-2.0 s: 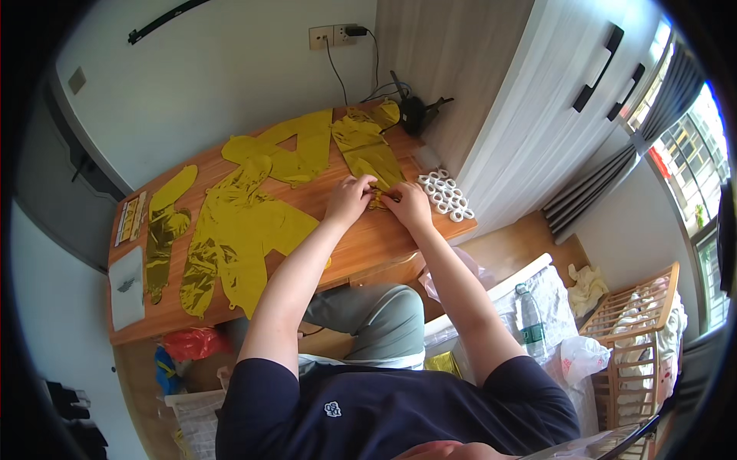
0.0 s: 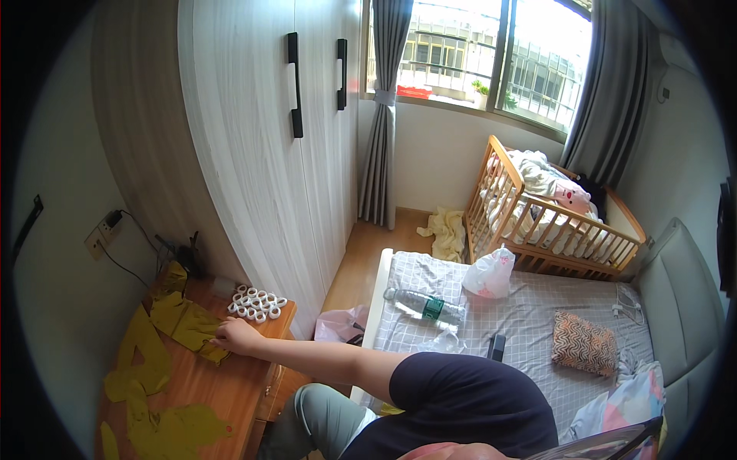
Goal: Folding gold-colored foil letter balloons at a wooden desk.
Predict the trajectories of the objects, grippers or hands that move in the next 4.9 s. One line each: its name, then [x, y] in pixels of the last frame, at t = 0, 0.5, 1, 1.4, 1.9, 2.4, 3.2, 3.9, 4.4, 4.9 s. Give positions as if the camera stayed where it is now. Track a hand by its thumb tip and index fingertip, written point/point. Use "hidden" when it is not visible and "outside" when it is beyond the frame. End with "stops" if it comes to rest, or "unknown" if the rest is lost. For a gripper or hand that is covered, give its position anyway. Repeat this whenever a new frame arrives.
right hand: [211, 342]/[222, 340] [211, 343]/[221, 339] [212, 342]/[221, 339] [209, 343]/[219, 342] [214, 339]/[222, 338] [220, 334]/[229, 333] [209, 343]/[217, 341] [213, 330]/[222, 331] [220, 341]/[221, 332] [211, 321]/[213, 317]

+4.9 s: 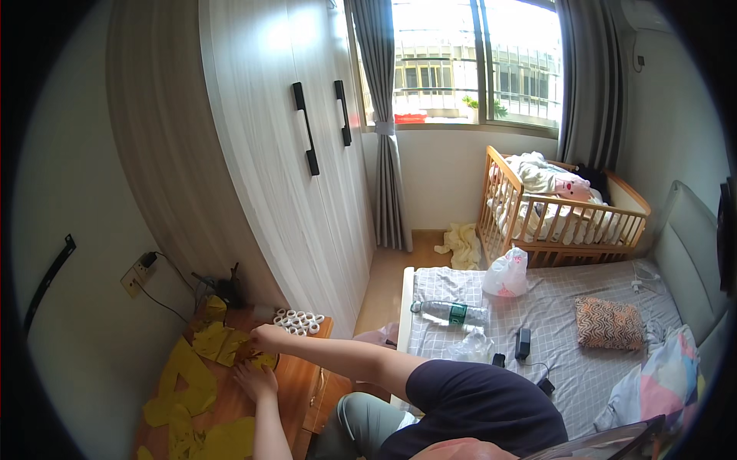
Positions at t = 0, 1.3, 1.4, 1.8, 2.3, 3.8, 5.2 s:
gold foil letter balloon: [228, 345] [205, 321] [196, 326] [186, 306] [192, 303] [222, 452] outside
left hand: [261, 366]/[242, 361] [260, 367]/[241, 363] [259, 368]/[241, 364] [260, 364]/[242, 360] [261, 365]/[244, 360] [206, 411]/[217, 382] outside
right hand: [250, 346]/[252, 343] [196, 280]/[194, 277] [188, 275]/[189, 272] [177, 228]/[182, 227] [179, 210]/[182, 211] outside outside

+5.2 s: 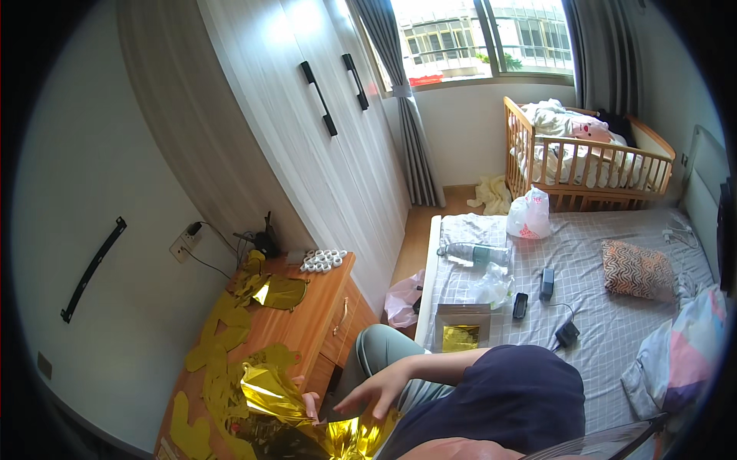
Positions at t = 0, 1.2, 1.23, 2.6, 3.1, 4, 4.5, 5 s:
gold foil letter balloon: [294, 412] [343, 409] [342, 413] [259, 389] [250, 391] stops
left hand: [280, 401]/[276, 373] [347, 433]/[347, 415] [346, 441]/[349, 420] [265, 399]/[242, 391] [254, 404]/[233, 396] [238, 399]/[218, 394] [219, 411]/[199, 409] [247, 425]/[218, 413]
right hand: [371, 418]/[339, 412] [334, 386]/[331, 385] [333, 384]/[329, 382] [266, 367]/[262, 366] stops

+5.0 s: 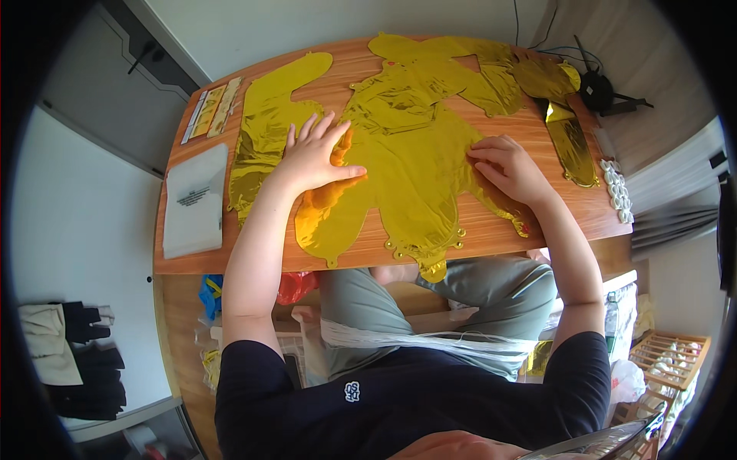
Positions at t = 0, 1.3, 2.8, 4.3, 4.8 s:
left hand: [361, 175]/[344, 121] [385, 181]/[386, 134] [377, 152]/[360, 108] [379, 178]/[364, 118] [375, 161]/[363, 114]

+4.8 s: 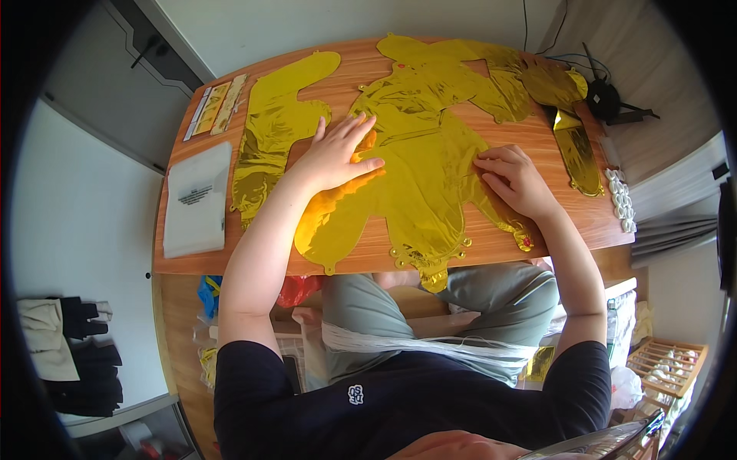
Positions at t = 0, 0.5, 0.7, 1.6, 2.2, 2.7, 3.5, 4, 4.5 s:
gold foil letter balloon: [419, 161] [419, 161] [421, 160] [422, 160] [422, 159] [427, 157] [441, 151] [427, 155] [416, 166]
left hand: [382, 165]/[370, 117] [387, 163]/[378, 118] [391, 168]/[383, 126] unknown
right hand: [491, 177]/[481, 162] [490, 177]/[481, 162] [490, 178]/[480, 162] [489, 179]/[480, 164] [495, 139]/[488, 120] [459, 67]/[478, 64] [463, 69]/[475, 62] [460, 67]/[467, 62] [409, 69]/[410, 67]

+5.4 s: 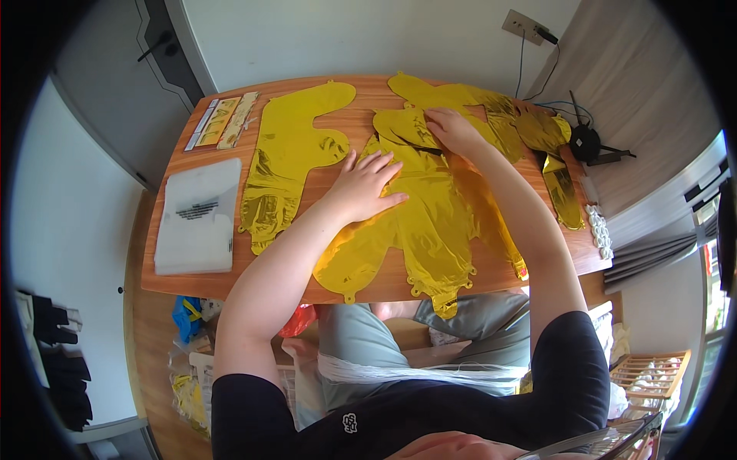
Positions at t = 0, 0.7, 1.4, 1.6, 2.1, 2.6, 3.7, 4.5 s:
right hand: [428, 124]/[425, 112] [416, 127]/[418, 114] [413, 133]/[415, 114] [408, 138]/[414, 111] [407, 133]/[416, 108] [405, 131]/[412, 107] [478, 163]/[486, 142] [512, 233]/[508, 222]

